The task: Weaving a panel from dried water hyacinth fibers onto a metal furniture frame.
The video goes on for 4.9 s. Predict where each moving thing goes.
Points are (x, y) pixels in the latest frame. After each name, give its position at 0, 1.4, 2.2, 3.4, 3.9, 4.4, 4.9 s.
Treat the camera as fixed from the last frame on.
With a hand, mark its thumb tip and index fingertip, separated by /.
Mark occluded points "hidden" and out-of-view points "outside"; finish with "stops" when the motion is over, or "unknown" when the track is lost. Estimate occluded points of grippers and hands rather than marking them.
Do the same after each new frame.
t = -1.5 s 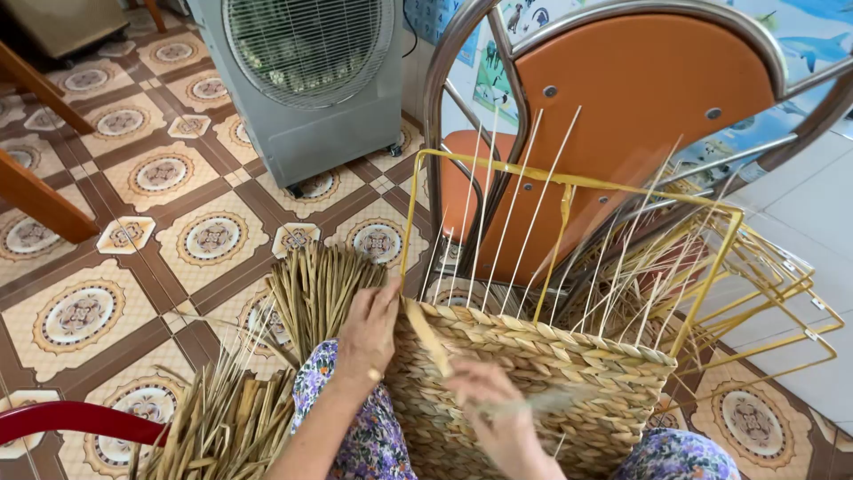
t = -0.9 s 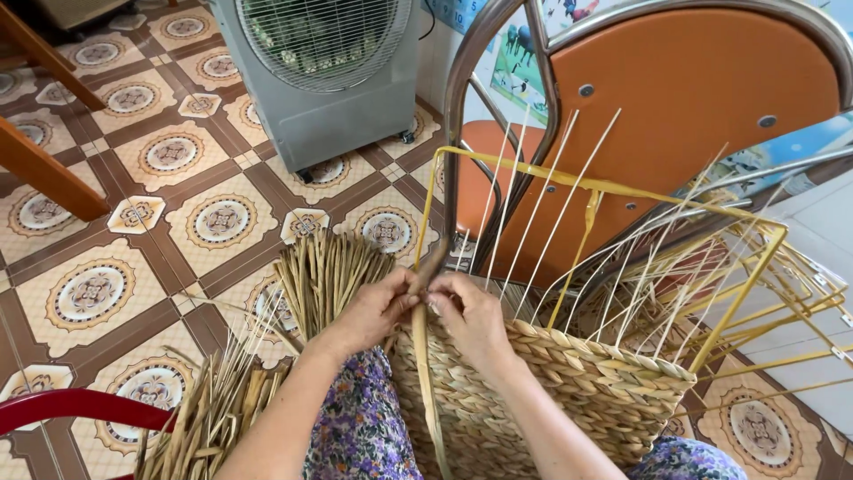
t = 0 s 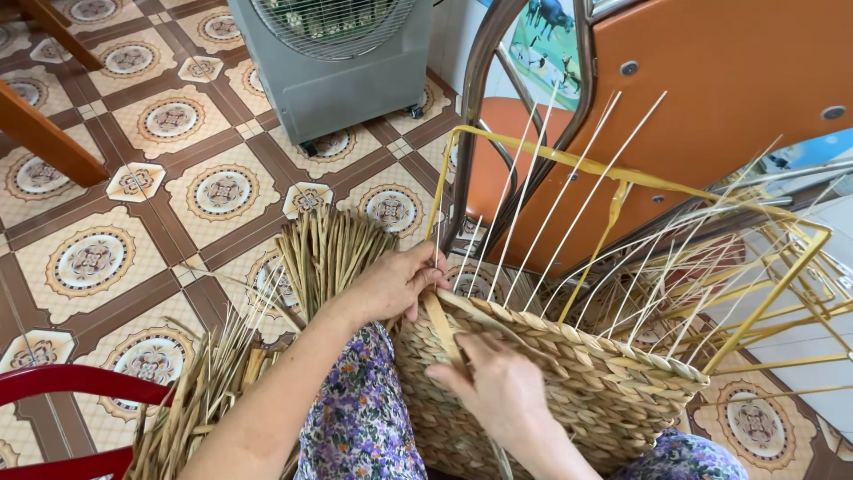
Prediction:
dried water hyacinth strand: (460, 363) (591, 323) (588, 289) (583, 364) (607, 379) (513, 370) (493, 355)
dried water hyacinth strand: (486, 320) (490, 308) (481, 306) (472, 336) (474, 281) (538, 321) (531, 322)
left hand: (440, 273)/(442, 273) (444, 287)/(442, 275) (453, 288)/(452, 285) (454, 278)/(453, 275) (459, 288)/(457, 286) (470, 290)/(481, 284) (479, 281)/(477, 267)
right hand: (447, 354)/(466, 341) (525, 314)/(520, 302) (534, 334)/(521, 306) (478, 369)/(492, 351) (479, 301)/(479, 270) (518, 319)/(530, 315) (490, 360)/(505, 349)

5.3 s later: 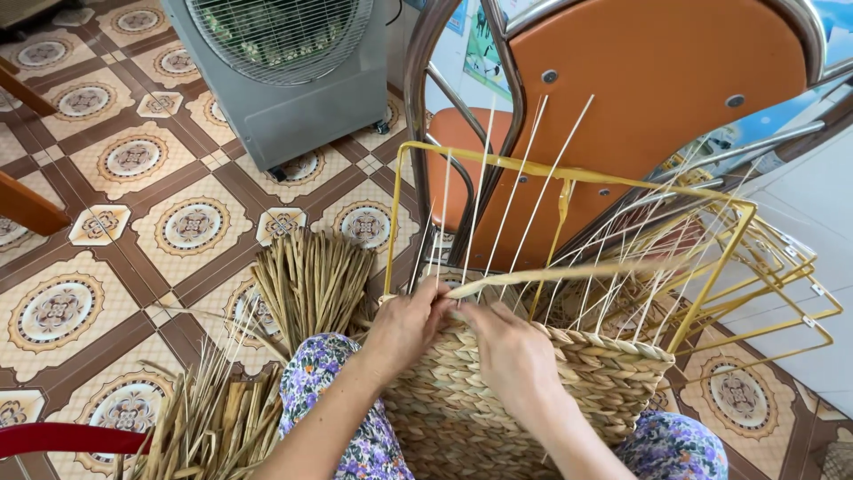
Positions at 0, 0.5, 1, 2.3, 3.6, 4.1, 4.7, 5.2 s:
dried water hyacinth strand: (560, 273) (560, 359) (575, 358) (493, 350) (499, 355) (499, 355) hidden hidden
dried water hyacinth strand: (460, 313) (456, 323) (475, 347) (528, 271) (516, 326) hidden hidden (638, 364)
long dried water hyacinth strand: hidden hidden hidden hidden hidden (311, 302) (549, 406) (533, 409)
left hand: (449, 304)/(442, 294) (455, 295)/(457, 296) (457, 288)/(463, 291) (478, 305)/(484, 299) (240, 386)/(235, 393) (410, 319)/(413, 302) (473, 306)/(470, 289) (466, 324)/(460, 320)
right hand: (468, 319)/(462, 306) (488, 342)/(475, 323) (511, 335)/(521, 331) (498, 317)/(509, 310) (525, 337)/(523, 322) (521, 349)/(522, 326) (743, 408)/(728, 387) (487, 310)/(489, 296)

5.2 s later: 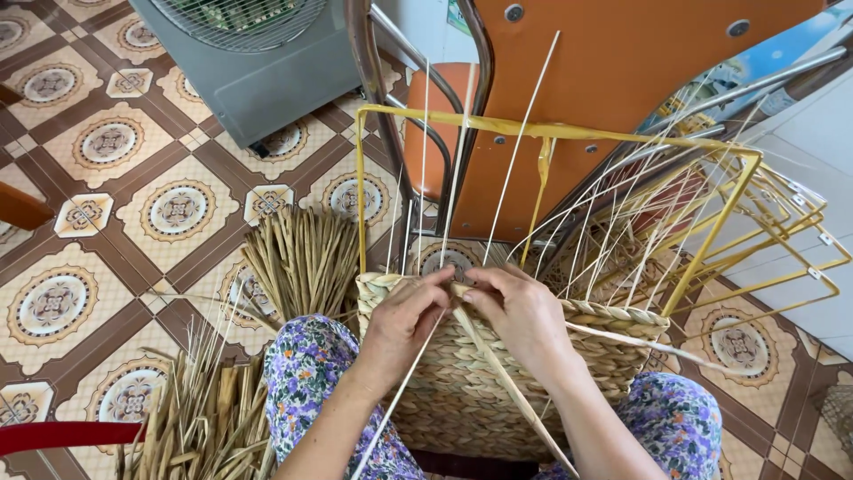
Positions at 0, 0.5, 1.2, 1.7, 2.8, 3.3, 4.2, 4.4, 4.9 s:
dried water hyacinth strand: (626, 341) (618, 344) (595, 384) (524, 367) (529, 340) (545, 375) (571, 267) (540, 233) (517, 226)
long dried water hyacinth strand: (517, 393) (480, 337) (565, 234) (600, 318) (600, 311) (644, 262) (619, 343) (613, 361) (576, 366)
left hand: (447, 309)/(439, 306) (459, 275)/(459, 270) (466, 274)/(466, 279) (466, 281)/(474, 276) (482, 296)/(483, 283) (502, 301)/(506, 291) (507, 295)/(495, 293) (504, 309)/(487, 303) (500, 277)/(499, 279)
right hand: (468, 292)/(471, 277) (482, 351)/(501, 326) (492, 303)/(491, 294) (534, 308)/(551, 306) (527, 267)/(526, 260) (535, 311)/(544, 285) (547, 310)/(556, 301) (519, 298)/(532, 276) (537, 283)/(536, 238)

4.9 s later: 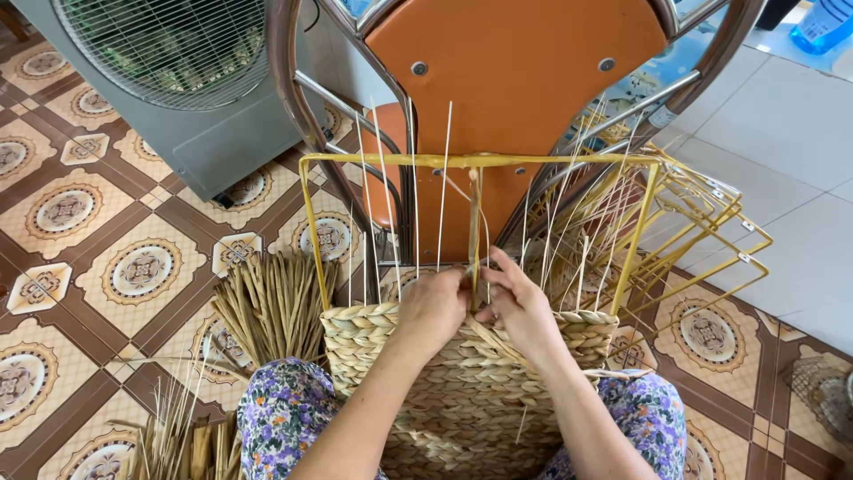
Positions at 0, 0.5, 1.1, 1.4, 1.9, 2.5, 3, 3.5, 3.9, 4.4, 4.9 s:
dried water hyacinth strand: (475, 240) (469, 247) (553, 323) (536, 326) (505, 331) (535, 363) (546, 360) (539, 334) (534, 315) (556, 318) (551, 323)
long dried water hyacinth strand: (546, 367) (534, 372) (527, 362) (543, 361) (614, 318) (574, 334) (609, 341) (608, 366) (558, 344) (599, 363) (612, 242)
left hand: (466, 290)/(465, 292) (467, 306)/(470, 307) (465, 302)/(464, 294) (470, 334)/(496, 305) (477, 317)/(478, 311) (500, 306)/(511, 296) (500, 328)/(507, 316) (492, 295)/(496, 301) (511, 306)/(518, 301) (514, 296)/(511, 299) (514, 313)/(507, 310)
right hand: (500, 292)/(494, 249) (500, 291)/(501, 257) (537, 318)/(528, 300) (556, 382)/(552, 373) (502, 291)/(496, 280) (542, 331)/(547, 316) (529, 359)/(516, 343) (516, 311)/(512, 305) (548, 318)/(567, 313) (543, 356)/(546, 341) (545, 314)/(545, 306)

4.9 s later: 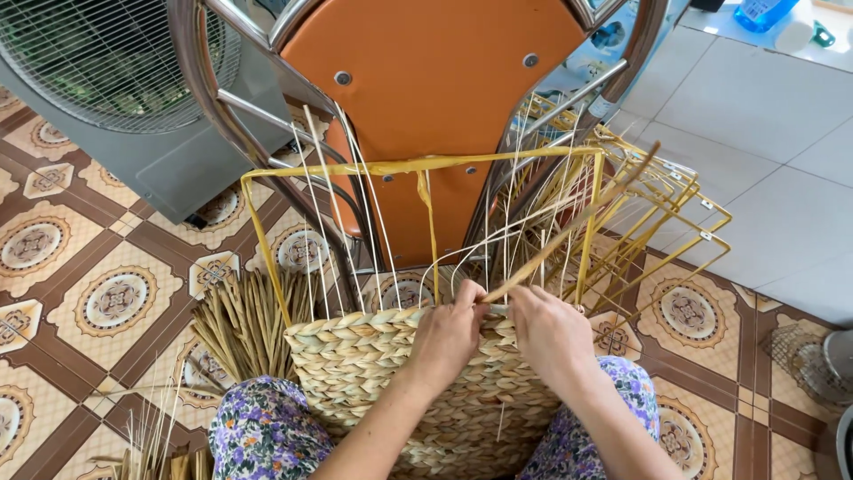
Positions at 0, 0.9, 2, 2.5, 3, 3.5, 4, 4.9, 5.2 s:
woven panel on yellow metal frame: (437, 315) (430, 313) (463, 298) (460, 300) (432, 306) (428, 308) (426, 314) stops
long dried water hyacinth strand: (573, 227) (560, 314) (551, 298) (556, 301) (540, 311) (569, 313) (598, 322) (599, 314) hidden
long tan water hyacinth strand: hidden hidden hidden (196, 443) (282, 347) (745, 432) (632, 393) (564, 334) (578, 343)
left hand: (484, 306)/(478, 305) (493, 292)/(501, 295) outside (206, 416)/(193, 430) (305, 328)/(295, 309) (489, 328)/(491, 315) (486, 309)/(482, 293) (481, 305)/(485, 304) (487, 314)/(483, 314)
right hand: (514, 305)/(514, 297) (540, 309)/(551, 303) (581, 334)/(577, 324) (577, 331)/(574, 323) (537, 339)/(539, 309) (758, 350)/(749, 334) (507, 313)/(509, 304) (524, 341)/(529, 329) (538, 299)/(522, 280)

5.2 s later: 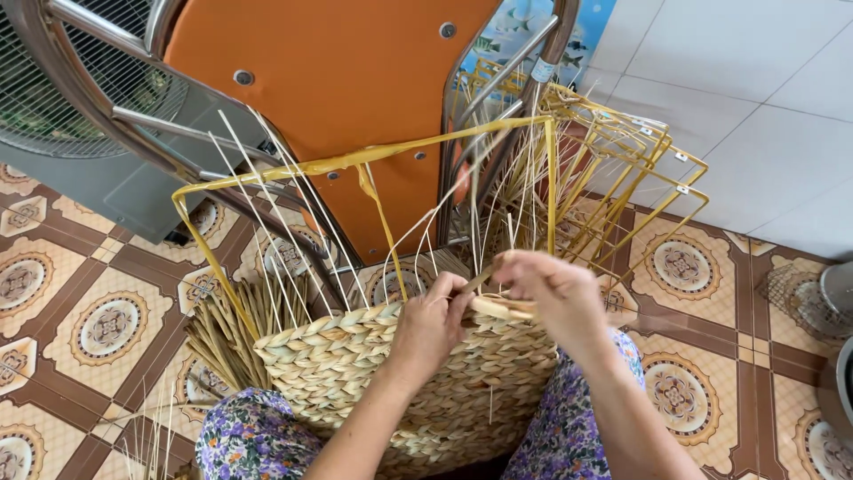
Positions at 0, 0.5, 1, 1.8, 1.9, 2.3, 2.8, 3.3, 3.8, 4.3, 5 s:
long tan water hyacinth strand: (560, 313) (515, 327) (551, 346) (542, 333) (542, 334) (540, 350) (605, 281) (590, 242) (551, 305) (556, 288) (533, 306)
left hand: (468, 296)/(465, 297) (474, 286)/(473, 288) (479, 274)/(486, 281) (480, 276)/(486, 287) (477, 282)/(480, 275) (488, 273)/(484, 273) (503, 293)/(501, 295) (491, 288)/(490, 279) (494, 286)/(497, 289) (481, 281)/(476, 280) (505, 278)/(493, 282)
right hand: (514, 275)/(496, 258) (507, 293)/(508, 266) (511, 325)/(509, 309) (528, 285)/(527, 275) (528, 285)/(530, 277) (502, 332)/(514, 317) (517, 282)/(519, 275) (517, 272)/(506, 254) (545, 284)/(542, 257) (541, 307)/(553, 295) (533, 278)/(527, 262)

